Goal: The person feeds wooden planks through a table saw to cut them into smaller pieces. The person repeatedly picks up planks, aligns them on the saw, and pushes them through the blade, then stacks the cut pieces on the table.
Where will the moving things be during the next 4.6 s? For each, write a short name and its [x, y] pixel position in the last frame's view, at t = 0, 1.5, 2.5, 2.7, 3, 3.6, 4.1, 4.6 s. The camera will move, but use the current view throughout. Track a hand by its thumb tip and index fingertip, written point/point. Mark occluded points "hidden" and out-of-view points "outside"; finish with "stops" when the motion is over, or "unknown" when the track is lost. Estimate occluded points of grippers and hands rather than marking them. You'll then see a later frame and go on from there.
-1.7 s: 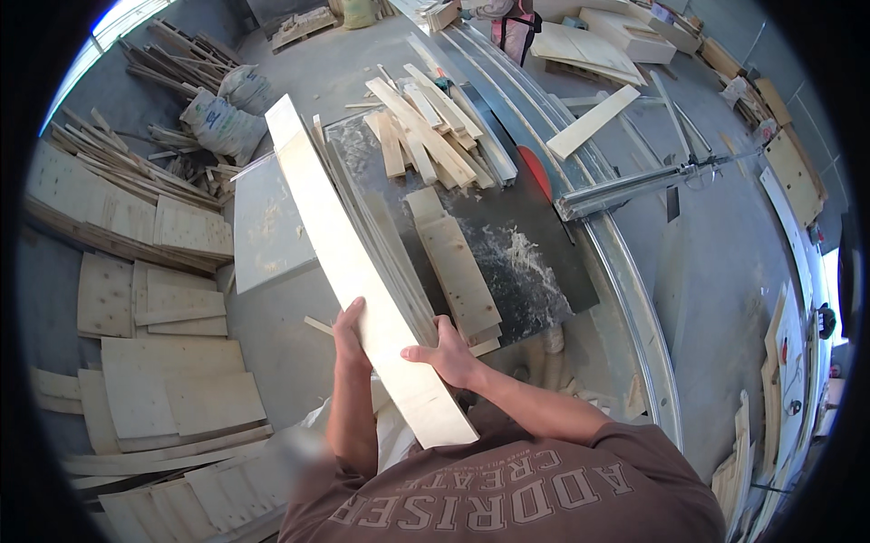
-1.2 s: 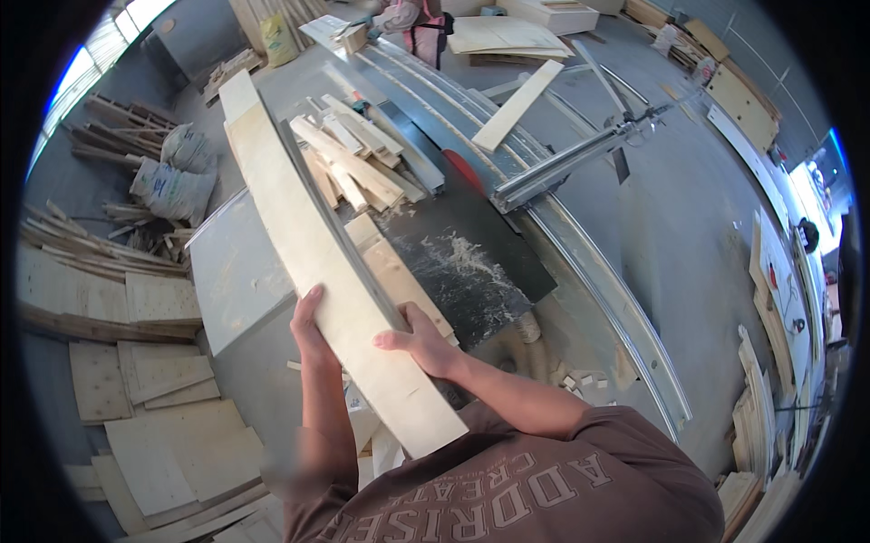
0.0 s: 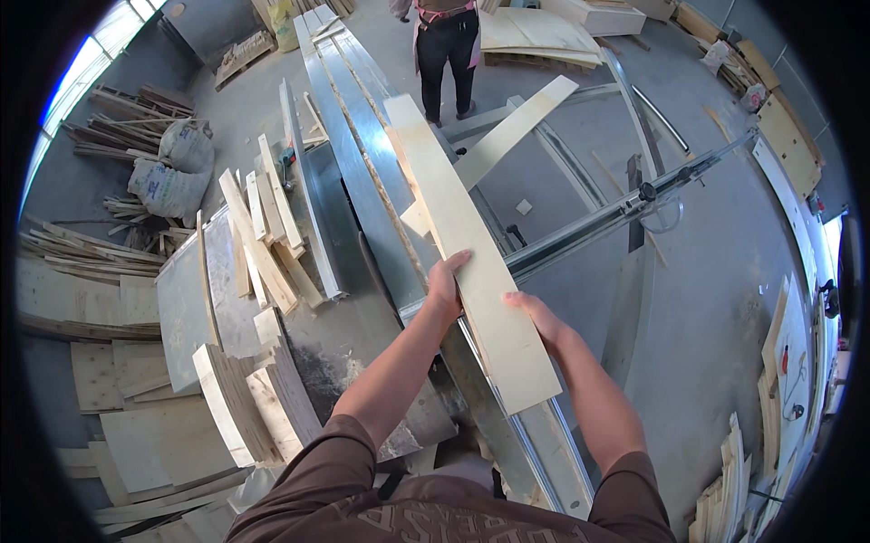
bundle of long pale planks: [469, 251] [460, 200] stops
stack of short pale boards: [228, 403] [228, 403] [228, 403] [228, 403] [228, 403] [231, 408] [229, 408] [274, 449]
stack of short knotty tan boards: [281, 394] [281, 394] [286, 401] [289, 417] [285, 420] [285, 396] [274, 397] [304, 440]
left hand: [468, 250]/[475, 253] [249, 454]/[246, 449] [313, 435]/[329, 426] [321, 447]/[339, 437] [281, 462]/[292, 462] [250, 411]/[264, 401] [252, 402]/[265, 394] [290, 450]/[306, 450]
right hand: [508, 299]/[489, 308] [312, 460]/[327, 447] [322, 428]/[328, 423] [319, 448]/[322, 434] [323, 451]/[329, 426] [296, 394]/[319, 396] [274, 368]/[279, 372] [336, 429]/[337, 428]

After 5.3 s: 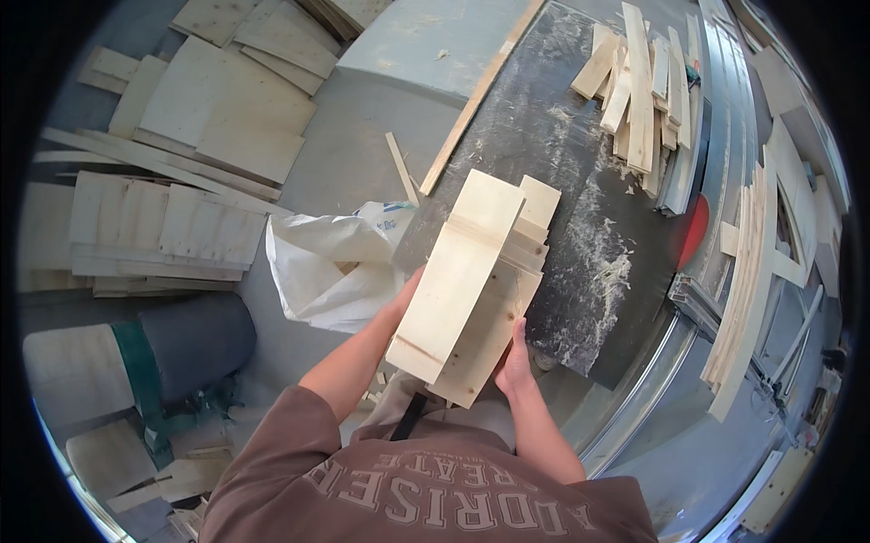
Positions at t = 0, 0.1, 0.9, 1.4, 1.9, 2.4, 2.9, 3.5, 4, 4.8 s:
stack of short pale boards: [455, 276] [458, 280] [265, 330] [144, 285] [148, 139] outside outside outside hidden hidden
stack of short knotty tan boards: [500, 305] [505, 302] [344, 317] [186, 273] [186, 135] outside outside outside hidden hidden
left hand: [442, 271]/[457, 273] [443, 271]/[461, 271] [315, 320]/[336, 311] [187, 293]/[207, 283] [183, 158]/[199, 153] unknown
right hand: [523, 318]/[492, 310] [518, 320]/[489, 312] [378, 331]/[374, 316] [205, 272]/[212, 277] [201, 137]/[203, 144] [262, 3]/[262, 11] outside outside outside unknown

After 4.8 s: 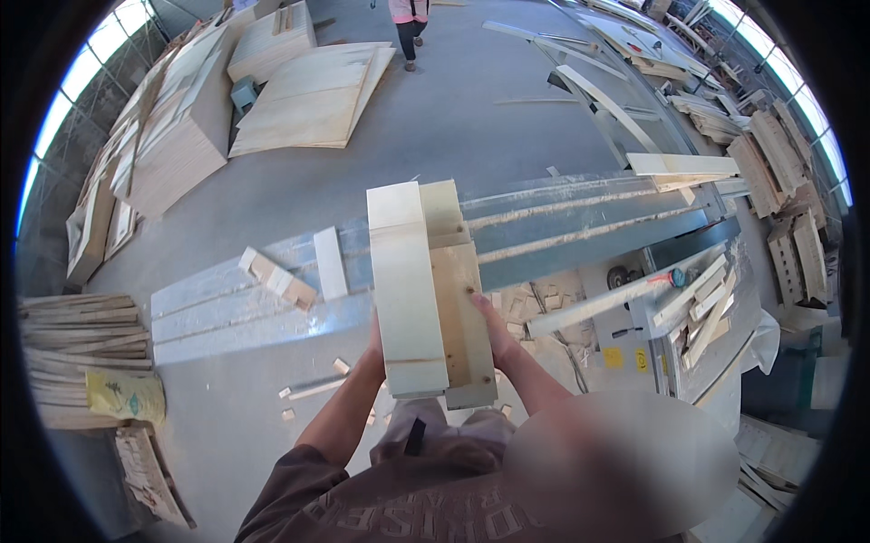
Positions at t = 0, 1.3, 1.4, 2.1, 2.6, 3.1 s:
stack of short pale boards: [405, 288] [518, 417] [518, 417] hidden hidden hidden
stack of short knotty tan boards: [459, 299] [555, 435] [555, 435] hidden hidden hidden
left hand: [405, 304]/[420, 298] [552, 509]/[548, 508] [586, 538]/[581, 540] [669, 519]/[669, 519] [721, 479]/[717, 480] [760, 407]/[758, 407]
right hand: [477, 292]/[451, 297] outside outside outside [700, 506]/[698, 509] [693, 488]/[691, 491]

